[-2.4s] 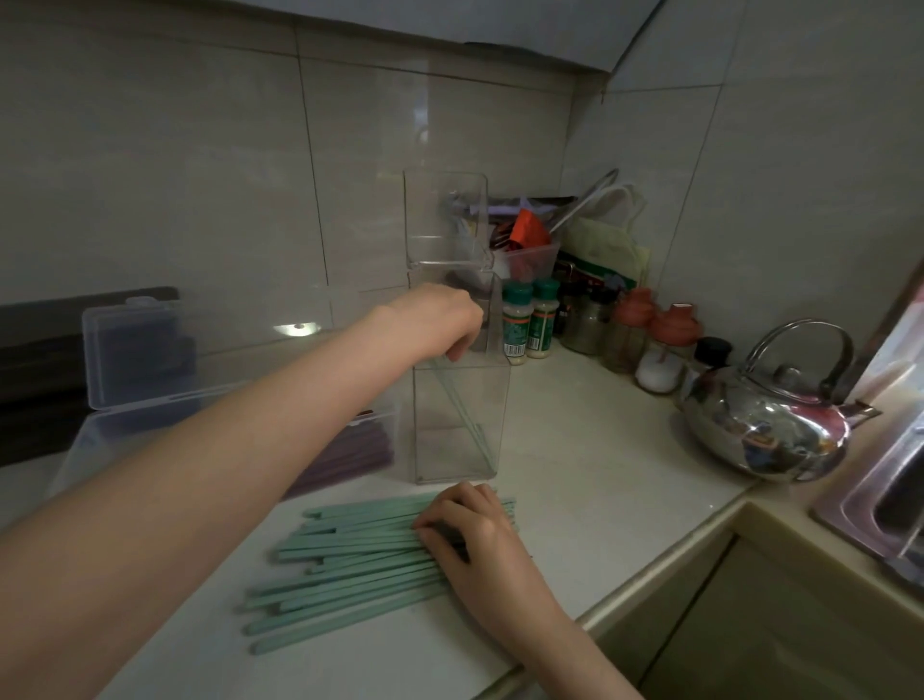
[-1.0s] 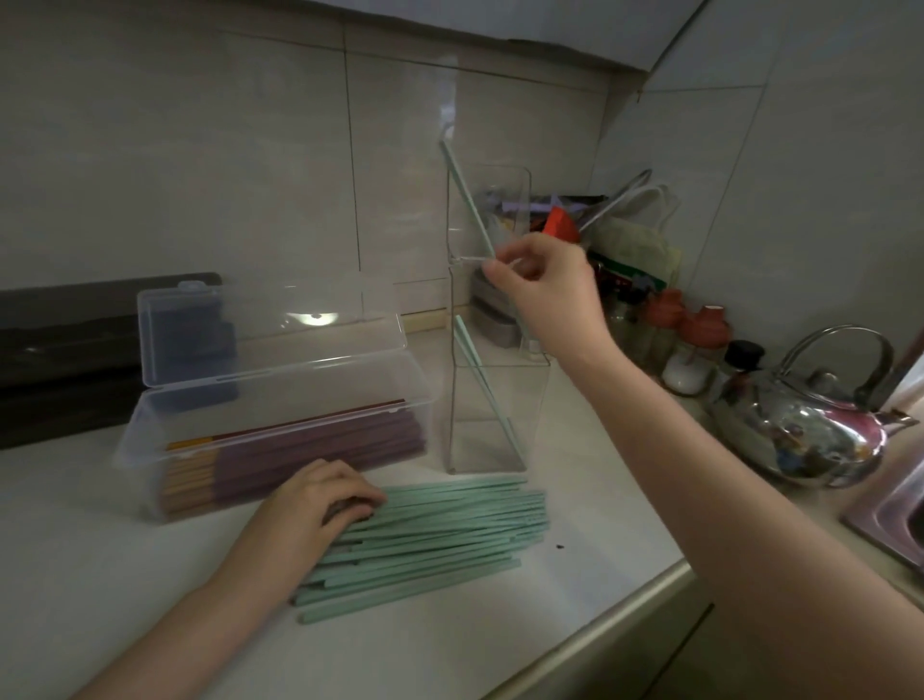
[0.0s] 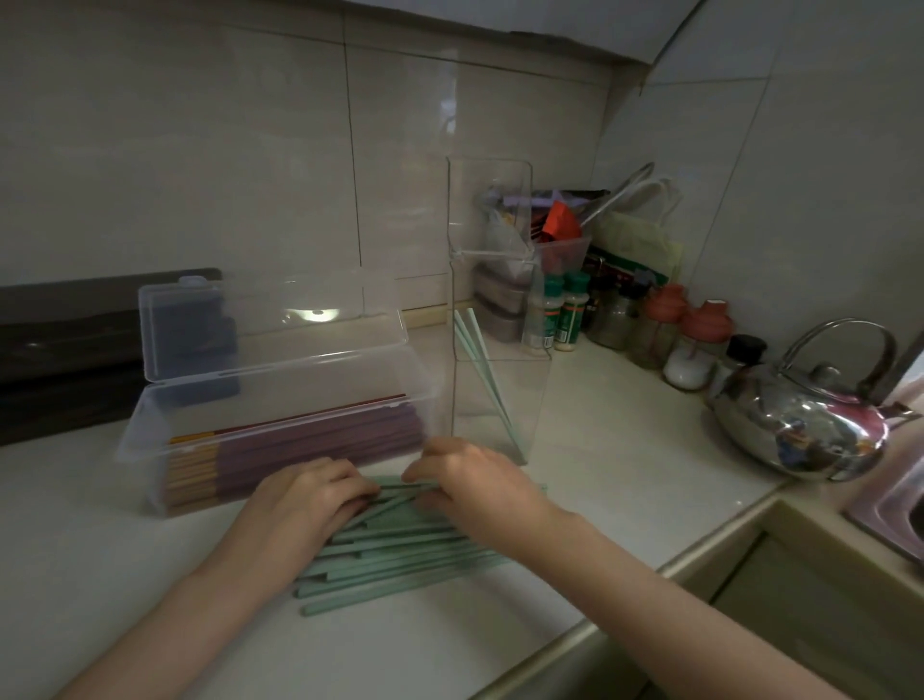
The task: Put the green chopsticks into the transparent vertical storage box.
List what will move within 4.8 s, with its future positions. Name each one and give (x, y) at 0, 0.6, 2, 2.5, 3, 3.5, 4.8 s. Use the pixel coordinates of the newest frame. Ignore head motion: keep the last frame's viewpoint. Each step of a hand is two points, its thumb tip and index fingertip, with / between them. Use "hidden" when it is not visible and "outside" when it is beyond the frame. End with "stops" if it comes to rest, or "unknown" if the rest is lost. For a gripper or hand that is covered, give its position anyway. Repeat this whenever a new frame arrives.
green chopstick: (397, 499) (388, 421) hidden hidden hidden hidden hidden
green chopstick: hidden hidden (494, 446) (510, 224) (501, 363) hidden hidden
green chopstick: hidden hidden hidden (439, 474) (430, 475) (405, 461) (501, 373)
left hand: (375, 498)/(375, 502) (344, 408)/(363, 382) (394, 390)/(405, 394) (376, 484)/(388, 486) (357, 494)/(383, 478) (352, 454)/(360, 438) (497, 294)/(517, 284)
right hand: (418, 491)/(404, 475) (454, 481)/(455, 484) (487, 455)/(483, 446) (500, 228)/(504, 225) (509, 308)/(502, 307) (425, 501)/(420, 499) (441, 506)/(438, 511)

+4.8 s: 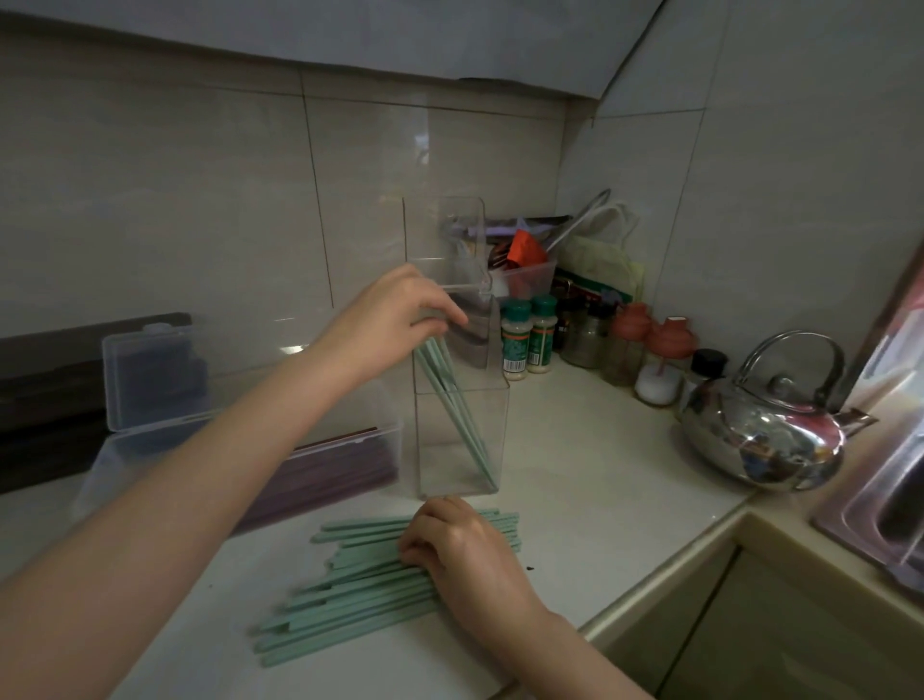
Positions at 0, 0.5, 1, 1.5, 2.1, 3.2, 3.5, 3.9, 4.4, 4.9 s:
green chopstick: hidden hidden hidden hidden (417, 517) (356, 456) (394, 319) (452, 299) (453, 372) (452, 388)
left hand: (451, 328)/(470, 317) (469, 384)/(486, 359) (452, 330)/(467, 332) (455, 323)/(469, 320) (371, 525)/(381, 511) (306, 441)/(313, 413) (376, 269)/(378, 252) (432, 241)/(437, 233) (456, 318)/(470, 314) (435, 331)/(445, 332)
right hand: (405, 542)/(404, 546) (411, 536)/(410, 539) (413, 540)/(413, 544) (429, 528)/(424, 535) (457, 288)/(462, 264) (393, 549)/(389, 550) (397, 575)/(392, 583) (397, 564)/(400, 575) stops

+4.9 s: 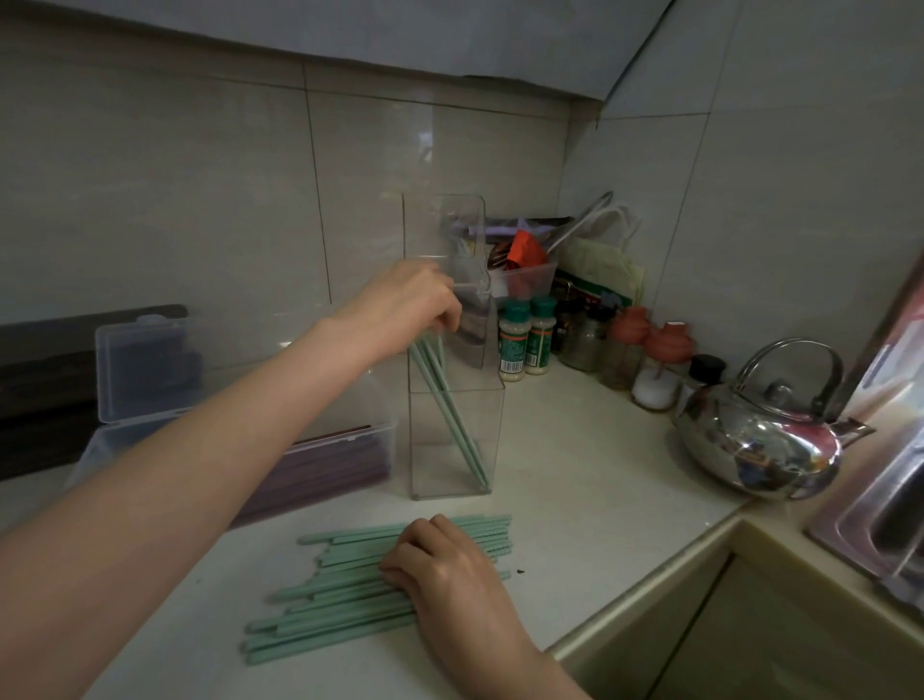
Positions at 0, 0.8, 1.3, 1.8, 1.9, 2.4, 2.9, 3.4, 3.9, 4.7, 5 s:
green chopstick: (448, 387) (455, 407) hidden hidden hidden hidden hidden hidden hidden hidden hidden
green chopstick: hidden hidden (417, 466) (434, 269) (434, 287) (453, 359) hidden hidden hidden hidden hidden
green chopstick: hidden hidden hidden (415, 524) (415, 524) (415, 524) (358, 511) (364, 295) (453, 359) hidden hidden
left hand: (432, 329)/(442, 330) (439, 337)/(456, 338) (316, 405)/(343, 408) (341, 529)/(357, 532) (340, 540)/(355, 533) (331, 541)/(347, 508) (307, 511)/(315, 485) (301, 251)/(279, 228) (444, 288)/(450, 279) (414, 402)/(422, 387) (352, 541)/(364, 539)
right hand: (385, 566)/(385, 570) (387, 567)/(387, 570) (444, 490)/(425, 477) (429, 264)/(433, 257) (430, 282)/(434, 286) (459, 330)/(455, 325) (430, 346)/(429, 361) (379, 556)/(381, 561) (381, 561)/(382, 566) (393, 570)/(395, 578) (427, 594)/(412, 588)

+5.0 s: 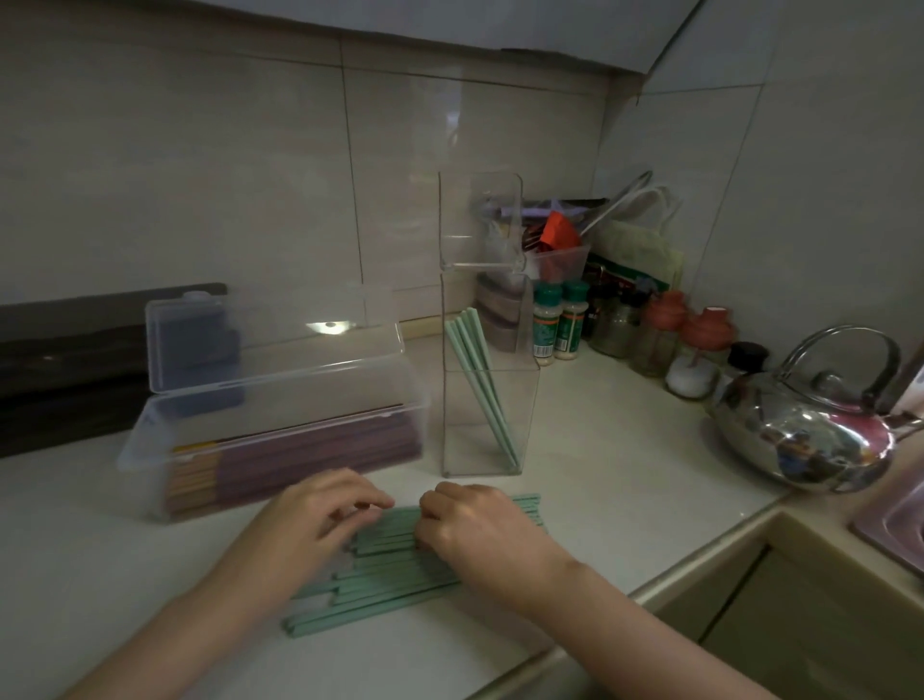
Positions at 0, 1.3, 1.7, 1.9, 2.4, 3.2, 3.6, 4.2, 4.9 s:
green chopstick: hidden (445, 502) (429, 495) (408, 469) (410, 345) (494, 364) (499, 378) (503, 379) (500, 391)
left hand: (390, 513)/(400, 512) (373, 516)/(386, 509) (372, 497)/(378, 490) (345, 468)/(356, 455) (319, 330)/(325, 309) (483, 292)/(495, 287) (486, 303)/(495, 298) (455, 320)/(490, 291) (469, 333)/(495, 312)
right hand: (458, 569)/(445, 562) (503, 308)/(491, 300) (445, 361)/(438, 358) (425, 508)/(415, 507) (421, 522)/(419, 524) (423, 531)/(425, 538) (431, 536)/(429, 540) (426, 534)/(427, 540) (447, 558)/(438, 557)

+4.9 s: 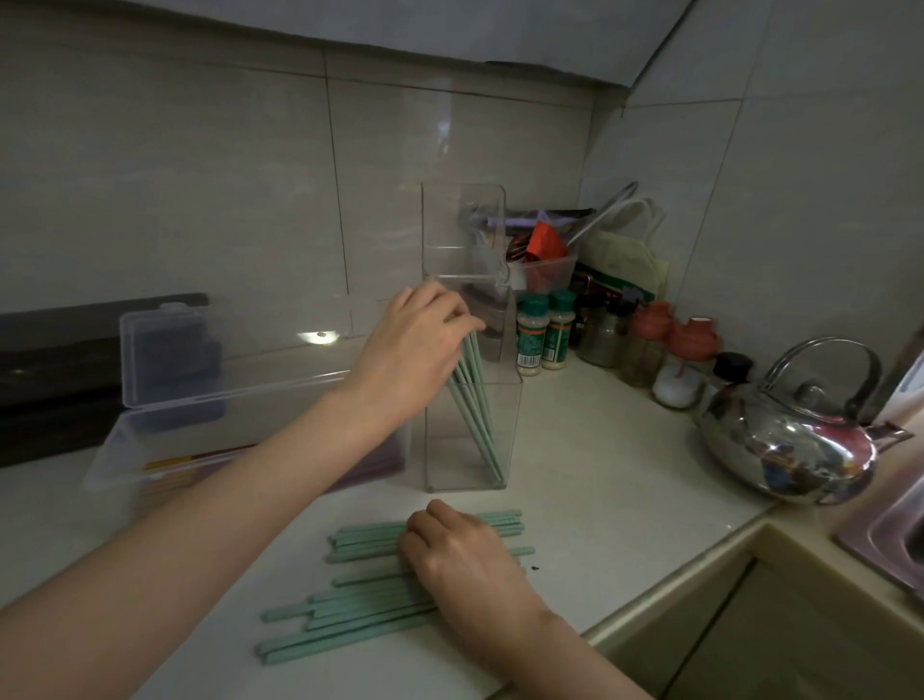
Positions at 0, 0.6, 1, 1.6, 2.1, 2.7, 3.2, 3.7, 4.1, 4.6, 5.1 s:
green chopstick: hidden (473, 376) (475, 304) (481, 394) hidden hidden hidden hidden hidden hidden hidden
green chopstick: hidden (435, 518) (435, 518) (435, 518) (380, 486) (434, 292) (473, 361) (486, 397) (485, 404) hidden hidden
left hand: (450, 346)/(476, 324) (358, 520)/(378, 509) (365, 531)/(376, 517) (351, 537)/(371, 515) (329, 483)/(324, 456) (388, 244)/(384, 222) (456, 307)/(465, 306) (477, 331)/(494, 328) (458, 331)/(499, 334) (386, 422)/(417, 412) (355, 517)/(370, 510)
right hand: (428, 577)/(418, 576) (466, 380)/(467, 340) (482, 291)/(477, 254) (487, 340)/(481, 328) (397, 527)/(393, 530) (420, 552)/(412, 554) (423, 546)/(416, 555) (423, 546)/(416, 553) (421, 548)/(416, 553) (434, 571)/(431, 565) (425, 502)/(425, 499)

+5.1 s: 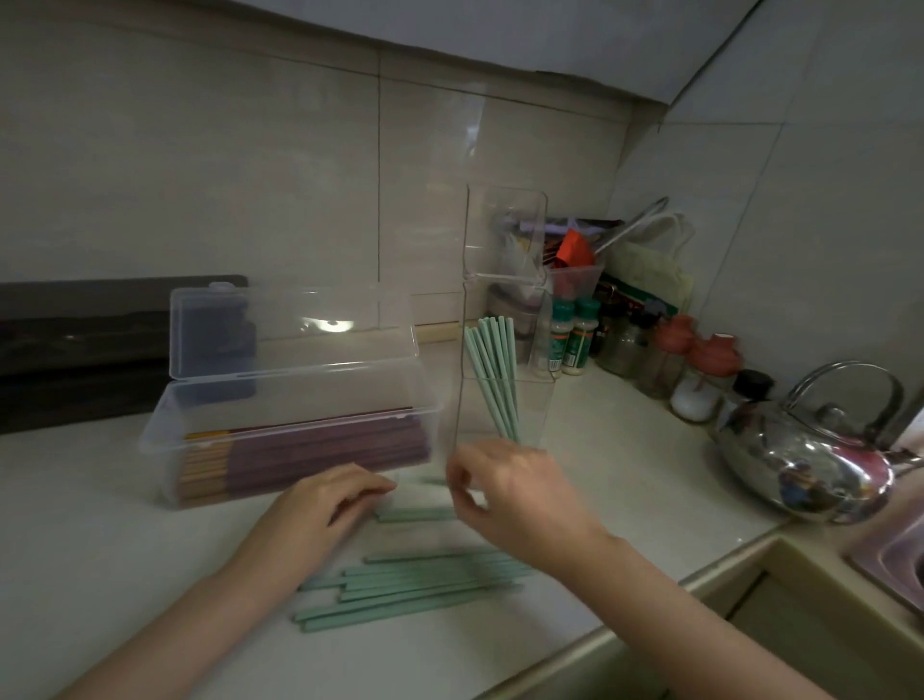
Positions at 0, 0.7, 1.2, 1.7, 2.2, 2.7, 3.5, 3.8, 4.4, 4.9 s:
green chopstick: (484, 488) (507, 365) (513, 394) hidden hidden hidden hidden hidden hidden hidden
green chopstick: (450, 511) (450, 511) (444, 502) (420, 439) (493, 302) (512, 373) (516, 400) hidden hidden hidden
green chopstick: hidden (458, 513) (458, 513) (458, 513) (458, 513) (458, 513) (458, 513) (454, 504) (460, 426) (514, 302)
left hand: (391, 497)/(401, 493) (384, 525)/(396, 506) (385, 505)/(392, 479) (349, 436)/(340, 412) (451, 239)/(456, 212) (499, 309)/(514, 303) (477, 329)/(531, 314) (470, 341)/(508, 327) (393, 554)/(403, 540) (389, 550)/(387, 544)
right hand: (458, 488)/(458, 486) (520, 334)/(511, 321) (519, 353)/(514, 344) (440, 518)/(432, 520) (433, 510)/(427, 510) (428, 506)/(426, 506) (431, 503)/(428, 505) (432, 503)/(434, 508) (446, 418)/(442, 411) (518, 261)/(517, 264)

